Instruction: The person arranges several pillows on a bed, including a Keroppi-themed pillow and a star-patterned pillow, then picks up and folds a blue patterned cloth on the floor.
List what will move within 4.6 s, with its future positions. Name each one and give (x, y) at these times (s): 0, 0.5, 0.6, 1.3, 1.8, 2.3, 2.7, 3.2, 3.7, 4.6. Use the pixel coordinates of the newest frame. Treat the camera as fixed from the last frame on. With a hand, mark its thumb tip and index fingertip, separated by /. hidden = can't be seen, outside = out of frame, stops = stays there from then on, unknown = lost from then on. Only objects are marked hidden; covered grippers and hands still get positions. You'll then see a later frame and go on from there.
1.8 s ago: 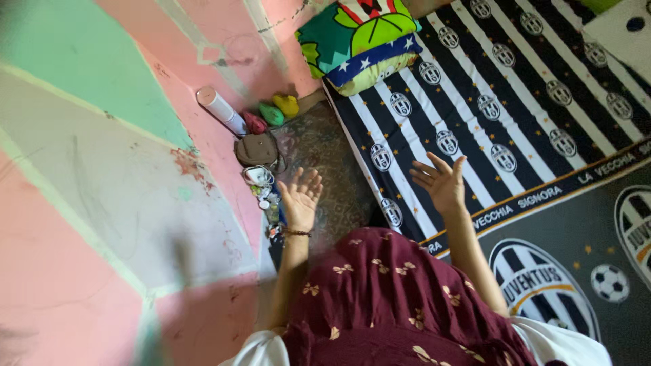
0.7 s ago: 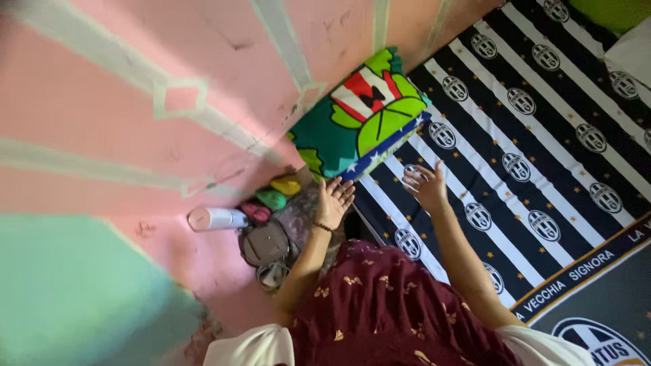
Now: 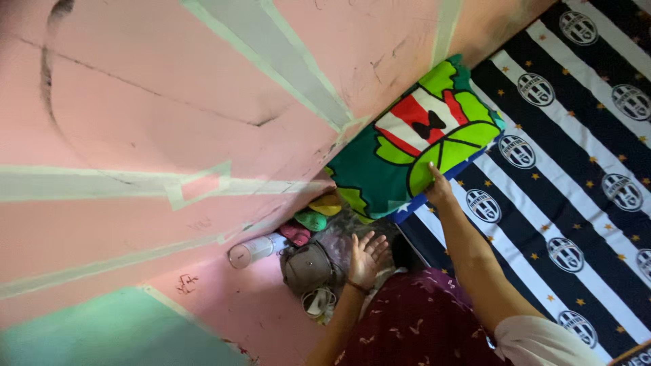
green Keroppi pillow with bow tie: (417, 137) (401, 144) (408, 145) (560, 148) outside outside outside outside outside outside
left hand: (353, 236)/(373, 232) (363, 227)/(379, 224) (394, 235)/(399, 223) (524, 184)/(585, 217) outside outside outside outside outside outside
right hand: (430, 159)/(424, 161) (428, 157)/(422, 142) (442, 164)/(437, 143) (649, 308)/(618, 271) outside outside outside outside unknown

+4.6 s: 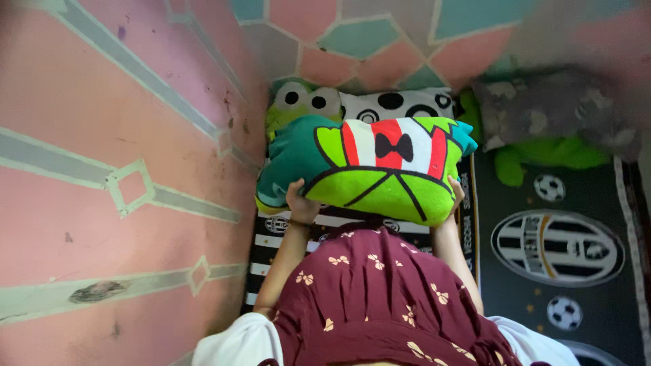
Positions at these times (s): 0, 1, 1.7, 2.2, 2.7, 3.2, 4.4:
green Keroppi pillow with bow tie: (368, 165) (335, 94) (308, 115) stops
left hand: (299, 184)/(313, 173) (253, 60)/(264, 59) (268, 112)/(271, 122) (273, 105)/(276, 111) (318, 100)/(322, 98) (342, 118)/(345, 116) outside
right hand: (452, 179)/(437, 164) (364, 46)/(359, 46) (352, 82)/(353, 86) (350, 104)/(348, 110) (392, 89)/(384, 92) (396, 104)/(386, 107) (236, 327)/(239, 334)

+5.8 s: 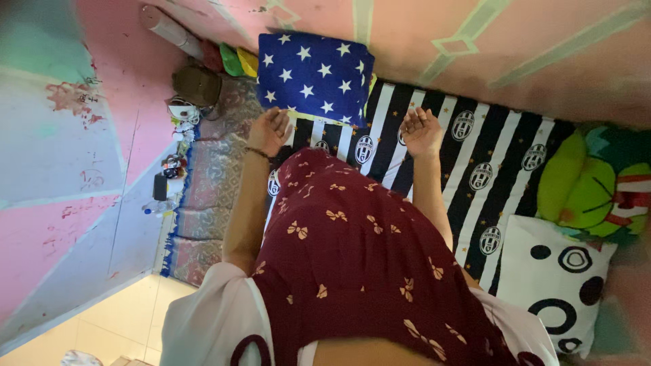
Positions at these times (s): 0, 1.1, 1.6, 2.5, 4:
blue star-patterned folded blanket: (313, 77) (313, 77) (306, 67) (336, 81) (506, 248)
left hand: (269, 111)/(277, 110) (279, 86)/(285, 98) (291, 76)/(297, 79) (276, 89)/(293, 83) (511, 237)/(508, 245)
right hand: (429, 111)/(419, 110) (349, 83)/(342, 84) (348, 118)/(342, 118) (377, 116)/(367, 110) (498, 343)/(492, 321)

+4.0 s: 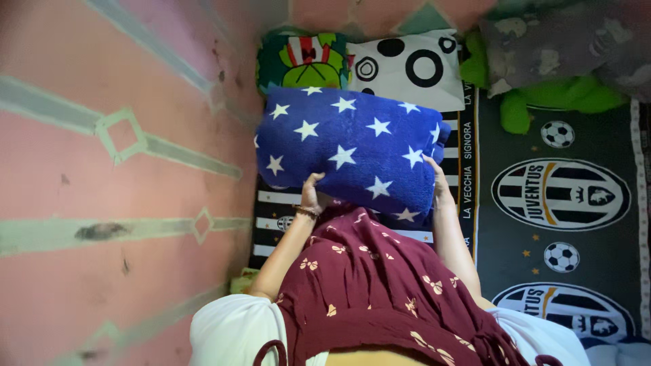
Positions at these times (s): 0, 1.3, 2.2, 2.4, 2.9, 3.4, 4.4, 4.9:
blue star-patterned folded blanket: (351, 150) (416, 41) (400, 62) stops
left hand: (321, 175)/(331, 172) (373, 26)/(380, 28) (388, 57)/(391, 63) (396, 48)/(399, 53) (456, 18)/(459, 25) (494, 16)/(497, 25) outside outside
right hand: (426, 154)/(411, 158) outside outside (484, 8)/(476, 16) (525, 21)/(514, 36) (569, 44)/(553, 54) (608, 21)/(590, 28) outside

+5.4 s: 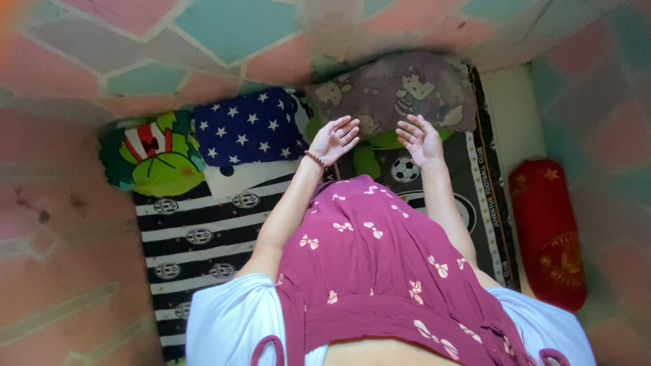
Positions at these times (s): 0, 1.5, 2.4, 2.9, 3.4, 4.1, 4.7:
purple Hello Kitty pillow: (395, 97) (395, 97) (395, 97) (398, 99) (391, 159) (392, 138) (401, 152)
left hand: (337, 120)/(348, 118) (356, 143)/(362, 142) (346, 137)/(352, 136) (338, 140)/(343, 139) (341, 171)/(332, 174) (385, 146)/(388, 129) (418, 131)/(430, 112)
right hand: (422, 117)/(410, 118) (414, 119)/(404, 124) (393, 92)/(389, 95) (391, 105)/(392, 107) (390, 166)/(388, 168) (406, 177)/(430, 154) (442, 173)/(441, 169)

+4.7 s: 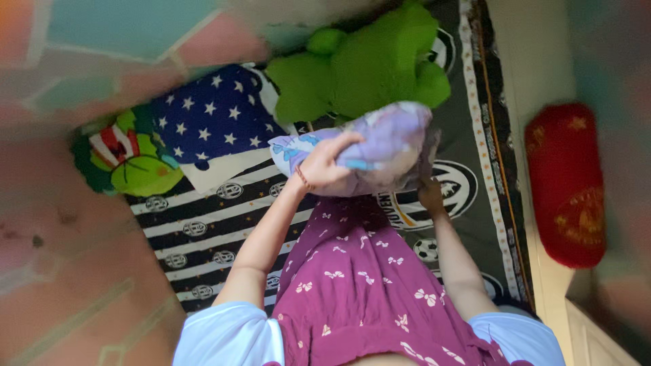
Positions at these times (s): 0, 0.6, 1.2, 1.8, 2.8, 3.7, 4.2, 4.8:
purple Hello Kitty pillow: (366, 153) (449, 186) (435, 137) (435, 137) (435, 137) hidden hidden hidden
left hand: (350, 171)/(363, 144) (437, 135)/(437, 108) (360, 140)/(362, 131) (308, 174)/(310, 164) outside outside outside outside
right hand: (414, 177)/(414, 170) (493, 238)/(496, 232) (416, 193)/(415, 191) (381, 148)/(372, 149) (213, 350)/(224, 352) outside outside outside

